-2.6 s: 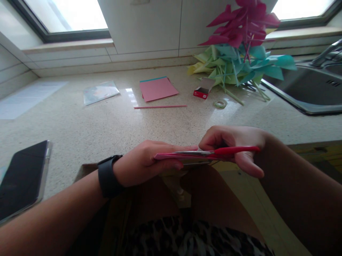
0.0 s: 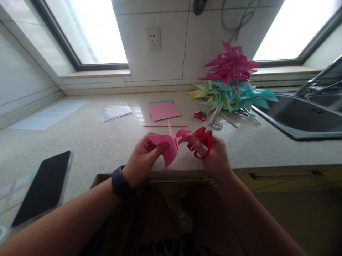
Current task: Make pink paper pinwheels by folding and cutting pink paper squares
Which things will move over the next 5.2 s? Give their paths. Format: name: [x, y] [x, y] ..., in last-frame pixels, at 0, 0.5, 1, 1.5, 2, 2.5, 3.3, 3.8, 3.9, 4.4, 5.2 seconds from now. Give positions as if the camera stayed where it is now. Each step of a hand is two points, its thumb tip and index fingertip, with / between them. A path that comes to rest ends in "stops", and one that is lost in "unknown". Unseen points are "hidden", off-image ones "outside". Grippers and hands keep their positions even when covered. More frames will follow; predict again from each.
red-handled scissors: [206, 131] [209, 132] [214, 137] [213, 142] [216, 146] [215, 146] [212, 135] [207, 122] [202, 121] [187, 114] [184, 118]
folded and cut pink paper square: [171, 144] [172, 146] [173, 153] [174, 155] [175, 156] [176, 155] [163, 143] [163, 142] [163, 141] [166, 136] [180, 141]
left hand: [168, 143]/[165, 143] [169, 147]/[166, 139] [171, 151]/[166, 148] [175, 156]/[174, 153] [176, 158]/[173, 156] [173, 156]/[170, 154] [160, 139]/[157, 134] [160, 137]/[156, 130] [160, 136]/[156, 130] [160, 135]/[156, 131] [179, 134]/[179, 141]
right hand: [188, 137]/[189, 140] [190, 138]/[191, 139] [186, 150]/[191, 146] [187, 155]/[192, 156] [187, 159]/[196, 160] [187, 158]/[193, 158] [207, 138]/[217, 144] [196, 129]/[202, 133] [186, 132]/[194, 135] [169, 127]/[180, 125] [177, 130]/[185, 127]

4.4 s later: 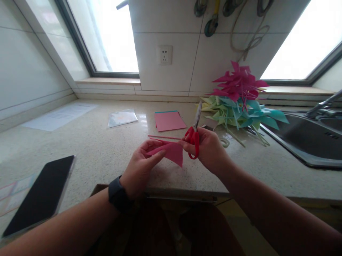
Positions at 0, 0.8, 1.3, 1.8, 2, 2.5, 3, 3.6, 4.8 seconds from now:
red-handled scissors: [194, 132] [190, 131] [194, 144] [194, 149] [194, 149] [193, 148] [193, 149] [193, 146] [194, 133]
folded and cut pink paper square: [171, 151] [185, 157] [183, 158] [184, 160] [184, 159] [184, 159] [184, 160] [183, 160] [182, 154]
left hand: [165, 149]/[161, 144] [184, 149]/[183, 157] [181, 150]/[184, 154] [179, 152]/[187, 150] [178, 152]/[187, 149] [178, 152]/[188, 147] [179, 151]/[186, 148] [180, 151]/[184, 152] [179, 148]/[181, 148]
right hand: [175, 143]/[186, 141] [183, 145]/[190, 142] [195, 152]/[205, 150] [198, 155]/[202, 154] [197, 156]/[203, 154] [197, 155]/[204, 154] [197, 154]/[202, 155] [195, 152]/[205, 155] [200, 136]/[197, 136]

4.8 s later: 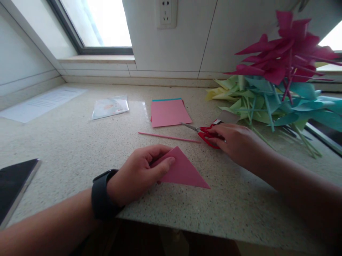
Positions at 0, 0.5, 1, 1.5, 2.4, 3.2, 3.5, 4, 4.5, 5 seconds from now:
folded and cut pink paper square: [181, 169] [184, 164] [178, 158] [182, 156] [180, 141] [168, 148] [165, 147] [168, 156] [180, 148] [184, 147]
left hand: [176, 160]/[180, 157] [178, 161]/[181, 153] [171, 141]/[179, 148] [176, 147]/[183, 150] [173, 148]/[174, 152] [170, 143]/[168, 147] [167, 141]/[165, 149] [158, 133]/[164, 150] [164, 137]/[168, 153] [163, 139]/[164, 139]
right hand: [210, 137]/[206, 135] [212, 135]/[207, 138] [188, 169]/[183, 150] [199, 145]/[193, 145] [201, 138]/[199, 133] [202, 150]/[195, 133] [198, 167]/[185, 153] [196, 165]/[195, 164] [211, 143]/[210, 154] [207, 134]/[201, 131]

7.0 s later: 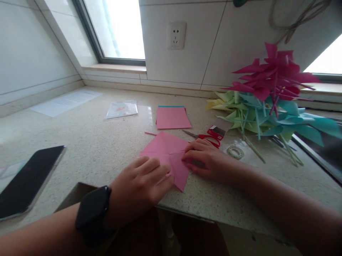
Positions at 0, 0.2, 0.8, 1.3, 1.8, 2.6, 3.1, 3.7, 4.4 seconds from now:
red-handled scissors: [201, 137] [201, 137] [204, 139] [204, 139] [208, 123] [191, 139] [184, 140] [189, 139] [188, 142]
folded and cut pink paper square: [167, 155] [167, 155] [171, 147] [170, 144] [172, 144] [173, 138] [170, 138] [174, 141] [172, 143]
left hand: [166, 179]/[171, 179] [165, 179]/[167, 181] [168, 168]/[172, 167] [169, 159]/[170, 161] [168, 153]/[167, 156] [171, 146]/[170, 146] [174, 152]/[172, 149] [173, 147]/[170, 158] [180, 156]/[179, 158]
right hand: [188, 165]/[183, 163] [188, 163]/[182, 161] [206, 139]/[203, 139] [206, 142]/[206, 143] [208, 126]/[201, 126] [189, 145]/[193, 134] [175, 153]/[189, 139] [179, 151]/[191, 139] [179, 156]/[191, 142]

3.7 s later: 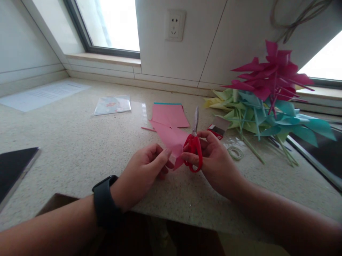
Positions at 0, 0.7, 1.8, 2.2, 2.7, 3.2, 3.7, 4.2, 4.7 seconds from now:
red-handled scissors: [194, 142] [192, 144] [196, 144] [201, 141] [188, 144] [190, 145] [189, 146] [189, 146] [193, 151]
folded and cut pink paper square: [174, 142] [172, 144] [170, 139] [171, 139] [168, 142] [168, 143] [168, 143] [168, 144] [165, 138]
left hand: [172, 149]/[168, 161] [181, 159]/[179, 161] [174, 150]/[172, 156] [176, 154]/[172, 158] [181, 159]/[182, 155] [180, 160]/[183, 162] [180, 161]/[183, 164] [181, 162]/[184, 164] [173, 150]/[172, 155]
right hand: [180, 155]/[193, 140] [180, 160]/[192, 143] [193, 152]/[199, 149] [187, 154]/[206, 144] [178, 156]/[194, 144] [177, 160]/[194, 145] [178, 157]/[194, 146] [178, 157]/[193, 146] [191, 170]/[196, 156]

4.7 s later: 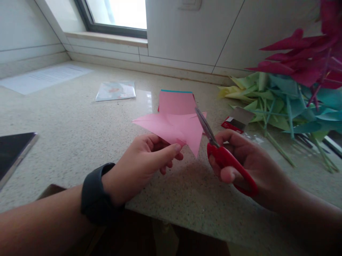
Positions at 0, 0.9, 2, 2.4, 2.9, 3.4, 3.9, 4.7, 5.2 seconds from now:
red-handled scissors: [218, 149] [220, 170] [218, 170] [217, 170] [214, 169] [207, 167] [204, 166] stops
folded and cut pink paper square: [176, 129] [172, 128] [171, 129] [171, 129] [170, 128] [169, 123] stops
left hand: [186, 145]/[183, 151] [181, 141]/[181, 147] [181, 143]/[180, 150] [181, 142]/[179, 150] [179, 139]/[178, 147] [176, 131]/[174, 145] [176, 131]/[177, 141] stops
right hand: [213, 174]/[215, 154] [212, 186]/[213, 178] [208, 185]/[214, 177] [207, 185]/[214, 177] [205, 185]/[210, 177] [194, 177]/[200, 170] [190, 173]/[199, 169] stops

